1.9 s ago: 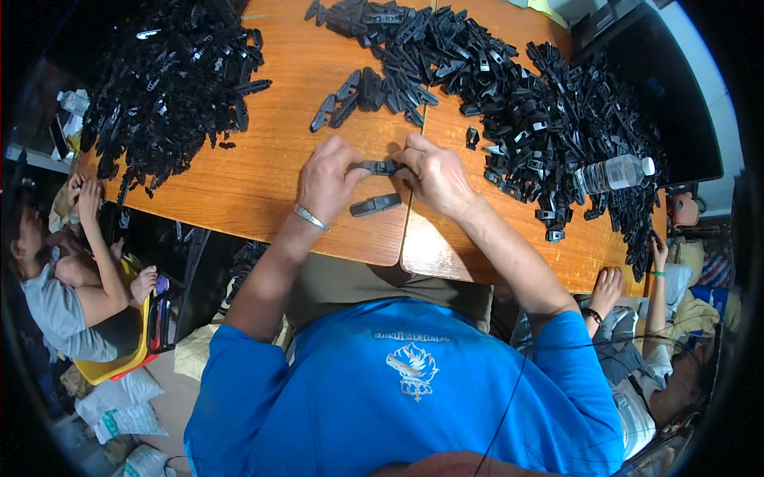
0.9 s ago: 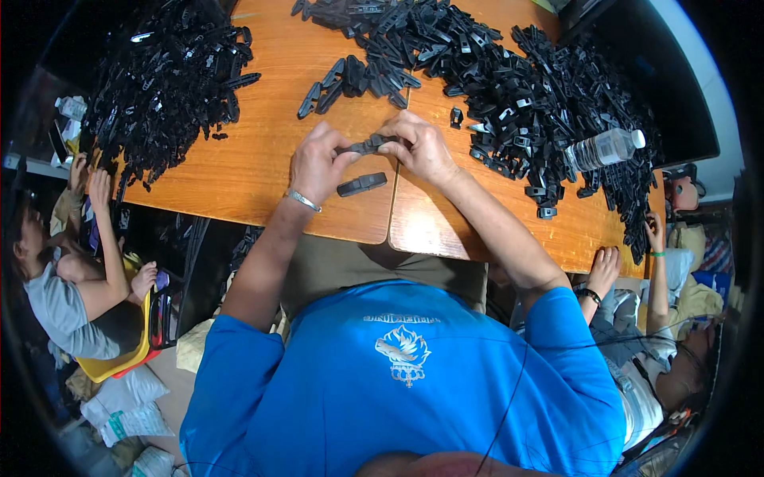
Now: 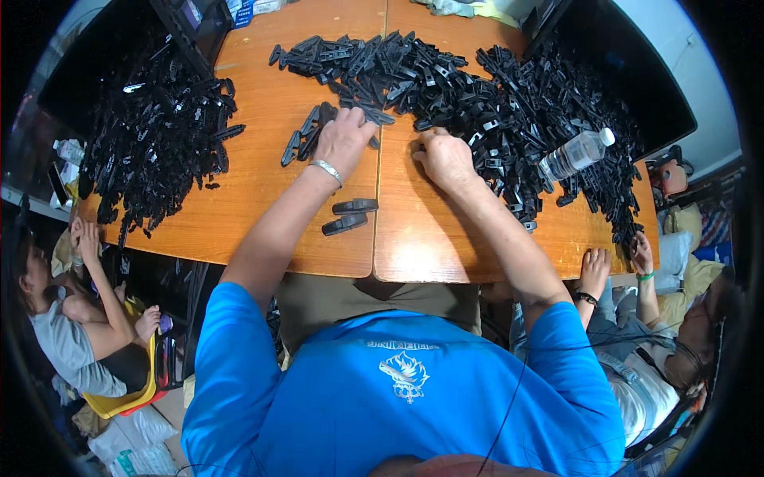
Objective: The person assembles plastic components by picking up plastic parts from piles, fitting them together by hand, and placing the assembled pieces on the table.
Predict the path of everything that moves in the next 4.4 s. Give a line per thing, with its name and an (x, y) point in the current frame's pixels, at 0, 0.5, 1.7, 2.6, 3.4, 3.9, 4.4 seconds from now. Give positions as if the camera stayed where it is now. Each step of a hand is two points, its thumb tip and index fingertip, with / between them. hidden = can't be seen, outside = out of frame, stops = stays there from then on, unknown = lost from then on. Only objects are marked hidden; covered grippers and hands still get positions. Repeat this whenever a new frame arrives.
black plastic clip: hidden (362, 169) (348, 168) (353, 193) stops
black plastic clip: hidden hidden hidden hidden (347, 160) (350, 158) (363, 183)
small black plastic lever: (421, 148) (395, 175) (369, 167) hidden hidden hidden hidden
small black plastic lever: hidden hidden hidden (423, 148) (383, 168) (372, 157) hidden
left hand: (361, 137)/(368, 131) (359, 177)/(362, 166) (346, 180)/(341, 172) (351, 138)/(348, 126) (343, 169)/(334, 162) (347, 171)/(340, 165) (346, 172)/(349, 159)
right hand: (419, 152)/(425, 140) (393, 185)/(395, 166) (370, 175)/(366, 160) (426, 154)/(427, 146) (387, 175)/(389, 163) (377, 166)/(374, 152) (412, 175)/(414, 160)

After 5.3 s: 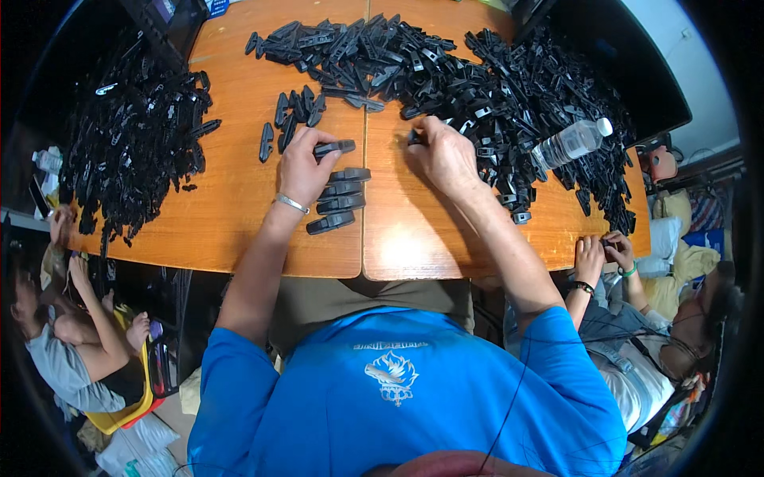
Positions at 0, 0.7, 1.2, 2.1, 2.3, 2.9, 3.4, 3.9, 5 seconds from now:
black plastic clip: (334, 148) (336, 153) (349, 172) (349, 172) (349, 172) (349, 172) (349, 172) (349, 172) hidden
black plastic clip: hidden hidden hidden (336, 136) (340, 134) (348, 141) (352, 147) (348, 156) hidden
small black plastic lever: (415, 138) (355, 147) hidden hidden hidden hidden hidden hidden hidden
small black plastic lever: hidden hidden hidden (386, 154) (388, 158) (392, 162) (374, 140) hidden hidden
left hand: (336, 153)/(329, 137) (328, 163)/(322, 155) (329, 161)/(326, 147) (333, 145)/(327, 136) (345, 145)/(331, 137) (337, 149)/(332, 141) (341, 153)/(337, 145) (333, 161)/(329, 141) (207, 289)/(199, 276)
right hand: (412, 147)/(418, 131) (359, 154)/(355, 140) (385, 163)/(382, 148) (389, 160)/(385, 149) (394, 166)/(392, 150) (397, 171)/(393, 152) (376, 150)/(376, 135) (357, 159)/(355, 142) (334, 242)/(324, 230)

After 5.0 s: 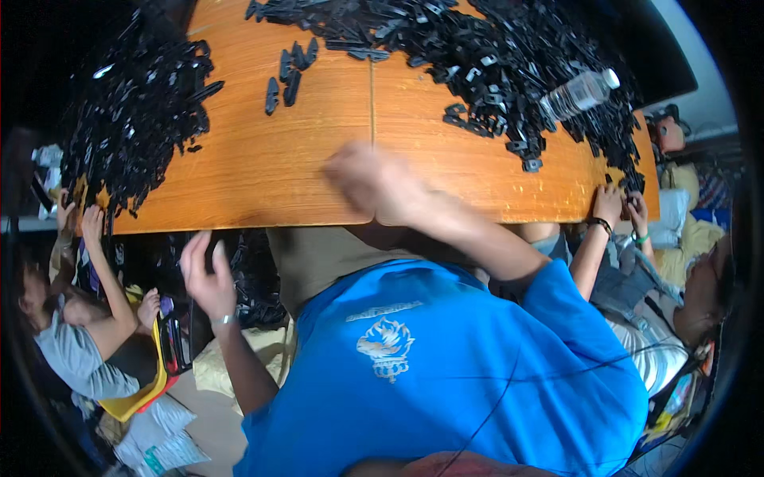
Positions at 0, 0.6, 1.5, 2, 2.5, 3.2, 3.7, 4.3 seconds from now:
black plastic clip: (291, 87) (314, 89) (349, 134) (353, 145) (348, 144) (348, 166) stops
black plastic clip: (272, 95) (272, 95) (272, 95) (272, 95) (272, 95) (324, 98) (333, 128) (341, 131)
small black plastic lever: hidden (427, 100) (395, 113) (387, 134) (356, 141) hidden hidden hidden
small black plastic lever: hidden hidden (412, 83) (412, 83) (412, 83) (403, 86) (386, 118) (351, 125)
left hand: (217, 245)/(209, 231) (315, 100)/(310, 80) (337, 143)/(336, 139) (340, 155)/(335, 146) (343, 153)/(338, 146) (324, 106)/(318, 100) (322, 133)/(324, 116) (329, 140)/(325, 130)
right hand: (348, 186)/(338, 174) (436, 106)/(427, 91) (394, 120)/(394, 106) (393, 145)/(394, 131) (361, 151)/(359, 139) (396, 99)/(391, 84) (391, 129)/(391, 116) (357, 135)/(355, 124)

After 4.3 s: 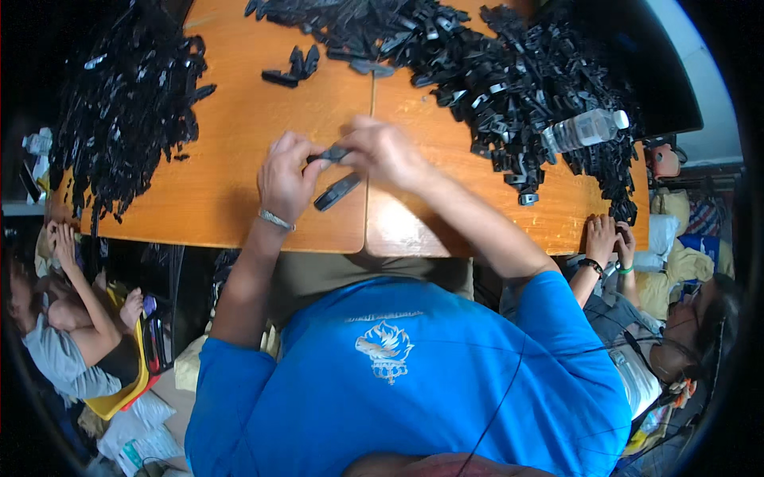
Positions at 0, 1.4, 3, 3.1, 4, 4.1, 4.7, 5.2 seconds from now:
black plastic clip: (331, 155) (336, 178) stops
black plastic clip: hidden (355, 140) (314, 156) (314, 156) (330, 165) stops
black plastic clip: hidden (315, 116) (314, 111) (314, 111) (306, 114) (305, 113) (325, 133) (329, 133)
small black plastic lever: hidden (316, 127) (316, 127) (316, 127) hidden hidden (361, 133) (347, 124)
left hand: (317, 163)/(314, 152) (304, 123)/(304, 112) (314, 161)/(306, 148) (312, 161)/(305, 148) (301, 116)/(300, 105) (305, 119)/(304, 109) (316, 142)/(311, 131) (316, 145)/(310, 135)
right hand: (347, 159)/(345, 148) (386, 130)/(386, 118) (353, 153)/(350, 135) (351, 154)/(347, 136) (322, 141)/(316, 130) (330, 138)/(325, 129) (365, 138)/(365, 125) (360, 132)/(352, 115)

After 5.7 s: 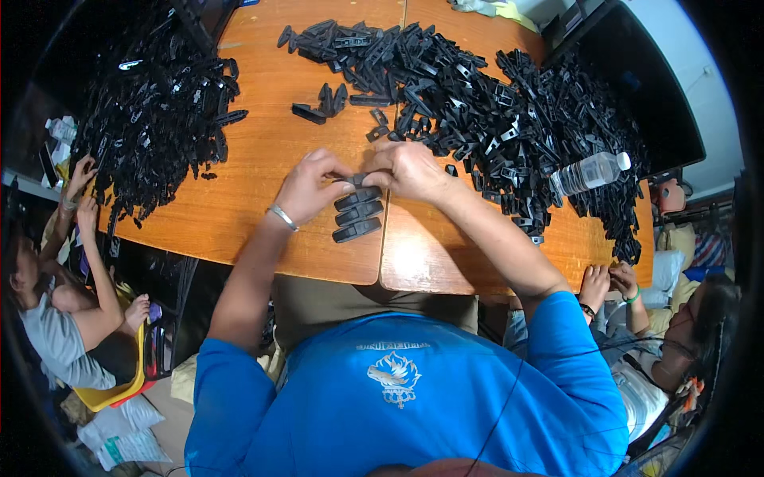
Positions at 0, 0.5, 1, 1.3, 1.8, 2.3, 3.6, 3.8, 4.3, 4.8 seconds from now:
black plastic clip: (308, 113) (314, 123) (335, 157) (336, 156) (335, 158) (343, 176) stops
black plastic clip: (326, 99) (326, 99) (326, 99) (326, 99) (326, 99) (326, 103) (326, 141) (330, 143) (346, 160) (346, 160)
black plastic clip: (340, 98) (340, 98) (340, 98) (340, 98) (340, 98) (340, 98) (340, 98) (340, 98) (341, 100) (336, 118)
small black plastic lever: hidden (375, 131) (368, 155) (352, 148) hidden hidden hidden hidden hidden hidden
small black plastic lever: hidden hidden (382, 116) (382, 116) (382, 116) hidden (338, 137) (343, 140) hidden hidden
left hand: (342, 183)/(341, 171) (312, 132)/(305, 125) (332, 163)/(327, 154) (327, 162)/(320, 155) (326, 159)/(320, 150) (319, 100)/(326, 92) (320, 149)/(315, 143) (321, 152)/(318, 141) (333, 110)/(341, 95) (333, 124)/(326, 117)
right hand: (371, 182)/(371, 172) (384, 140)/(379, 126) (382, 158)/(378, 152) (357, 155)/(359, 144) (348, 162)/(348, 150) (378, 119)/(380, 118) (339, 146)/(340, 134) (343, 149)/(345, 138) (407, 159)/(396, 141) (397, 162)/(390, 147)

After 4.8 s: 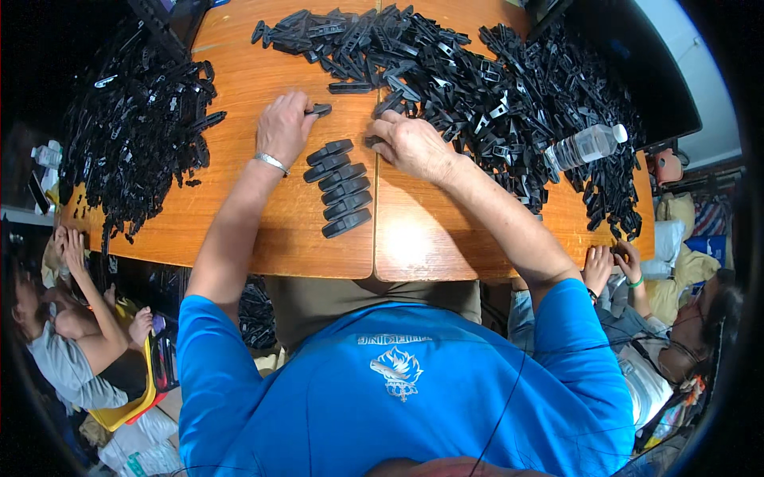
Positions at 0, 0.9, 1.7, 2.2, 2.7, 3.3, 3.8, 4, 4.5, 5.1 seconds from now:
black plastic clip: (315, 110) (318, 130) (315, 129) (324, 146) hidden hidden hidden hidden hidden hidden
black plastic clip: hidden hidden hidden hidden (391, 106) (391, 106) (376, 114) (354, 130) (353, 159) (372, 163)
small black plastic lever: (371, 141) (337, 125) (326, 124) hidden hidden hidden hidden hidden hidden hidden
small black plastic lever: hidden hidden hidden hidden hidden hidden (388, 125) (387, 135) (386, 162) (387, 164)
left hand: (312, 115)/(304, 110) (311, 138)/(304, 130) (316, 134)/(307, 129) (381, 226)/(368, 165) (263, 311)/(230, 286) (331, 142)/(330, 132) (363, 119)/(355, 116) (342, 137)/(340, 136) (349, 160)/(346, 145) (368, 169)/(367, 152)
right hand: (382, 149)/(374, 134) (342, 132)/(341, 119) (329, 131)/(327, 119) (345, 143)/(330, 130) (230, 272)/(216, 258) (409, 133)/(404, 123) (402, 132)/(401, 127) (393, 131)/(391, 119) (383, 170)/(389, 160) (384, 172)/(386, 158)

